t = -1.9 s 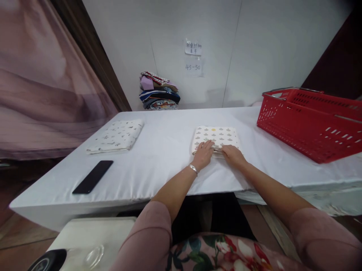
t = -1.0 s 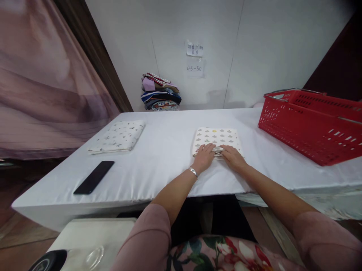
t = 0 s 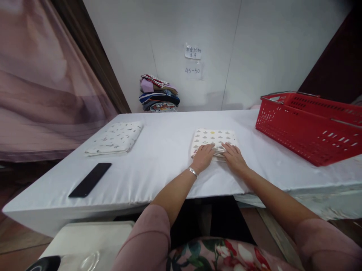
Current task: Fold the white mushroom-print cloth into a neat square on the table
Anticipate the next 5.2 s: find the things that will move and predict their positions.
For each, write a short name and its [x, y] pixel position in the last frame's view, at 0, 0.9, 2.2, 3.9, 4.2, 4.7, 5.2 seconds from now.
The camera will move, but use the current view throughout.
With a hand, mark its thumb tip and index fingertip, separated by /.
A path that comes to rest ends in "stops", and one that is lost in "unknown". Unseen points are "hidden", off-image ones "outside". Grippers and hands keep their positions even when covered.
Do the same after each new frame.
left hand: [211, 154]/[215, 153] [211, 155]/[213, 156] [211, 155]/[215, 154] [198, 158]/[199, 157] [201, 158]/[202, 157] [202, 160]/[202, 160] [208, 159]/[209, 161]
right hand: [226, 156]/[223, 157] [232, 157]/[229, 158] [230, 157]/[226, 157] [217, 153]/[214, 148] stops

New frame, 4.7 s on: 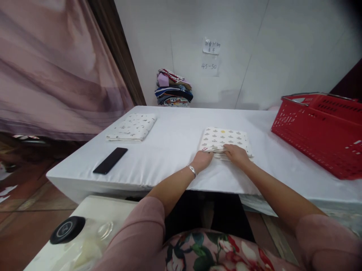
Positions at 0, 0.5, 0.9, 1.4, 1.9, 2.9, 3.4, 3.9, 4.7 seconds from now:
left hand: [210, 156]/[210, 156] [217, 156]/[217, 158] [218, 155]/[218, 157] [218, 159]/[218, 160] [230, 157]/[228, 158] [238, 158]/[238, 158] [233, 160]/[234, 160] [230, 157]/[230, 155] [226, 154]/[226, 154]
right hand: [226, 151]/[223, 146] [227, 149]/[223, 145] [226, 149]/[224, 144] [227, 148]/[223, 144] [239, 154]/[228, 142] [244, 152]/[238, 149] [245, 155]/[239, 153] [238, 159]/[235, 150] [233, 153]/[230, 143]

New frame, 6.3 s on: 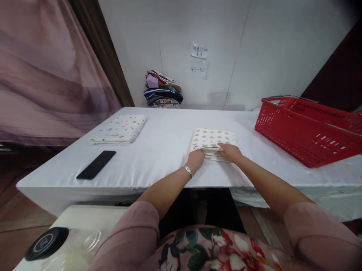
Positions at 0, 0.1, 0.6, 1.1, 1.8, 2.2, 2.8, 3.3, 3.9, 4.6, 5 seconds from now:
right hand: [221, 152]/[218, 147] [220, 152]/[218, 147] [220, 151]/[217, 148] [222, 154]/[217, 149] [213, 160]/[204, 154] [210, 159]/[202, 154] [228, 157]/[226, 152] [222, 142]/[224, 137] [228, 141]/[231, 135] [212, 138]/[214, 133] [209, 137]/[211, 133]

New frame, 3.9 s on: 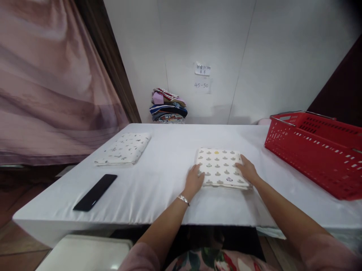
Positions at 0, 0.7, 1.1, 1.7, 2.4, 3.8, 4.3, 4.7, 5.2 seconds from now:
folded white mushroom-print cloth: [221, 167] [219, 168] [219, 167] [222, 167] [221, 170] [212, 167] [210, 168] [209, 170] [213, 170]
left hand: [203, 174]/[200, 165] [211, 169]/[207, 161] [212, 169]/[207, 161] [212, 169]/[207, 161] [202, 165]/[194, 161] [181, 161]/[182, 159] [188, 176]/[190, 174] [192, 174]/[193, 175] [199, 175]/[198, 179]
right hand: [237, 163]/[240, 155] [219, 158]/[221, 152] [216, 158]/[217, 152] [232, 165]/[233, 159] unknown

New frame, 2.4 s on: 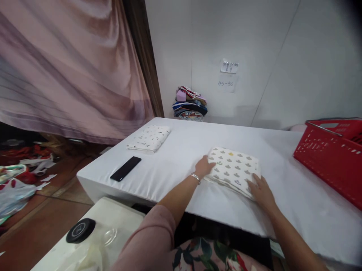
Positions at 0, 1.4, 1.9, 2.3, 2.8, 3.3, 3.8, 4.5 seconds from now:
folded white mushroom-print cloth: [234, 170] [224, 165] [223, 166] [221, 168] [225, 169] stops
left hand: [214, 162]/[208, 157] [195, 155]/[196, 154] [200, 169]/[201, 169] [204, 169]/[205, 170] [210, 171]/[209, 175] [214, 172]/[212, 177] [217, 174]/[214, 180] [218, 176]/[214, 182]

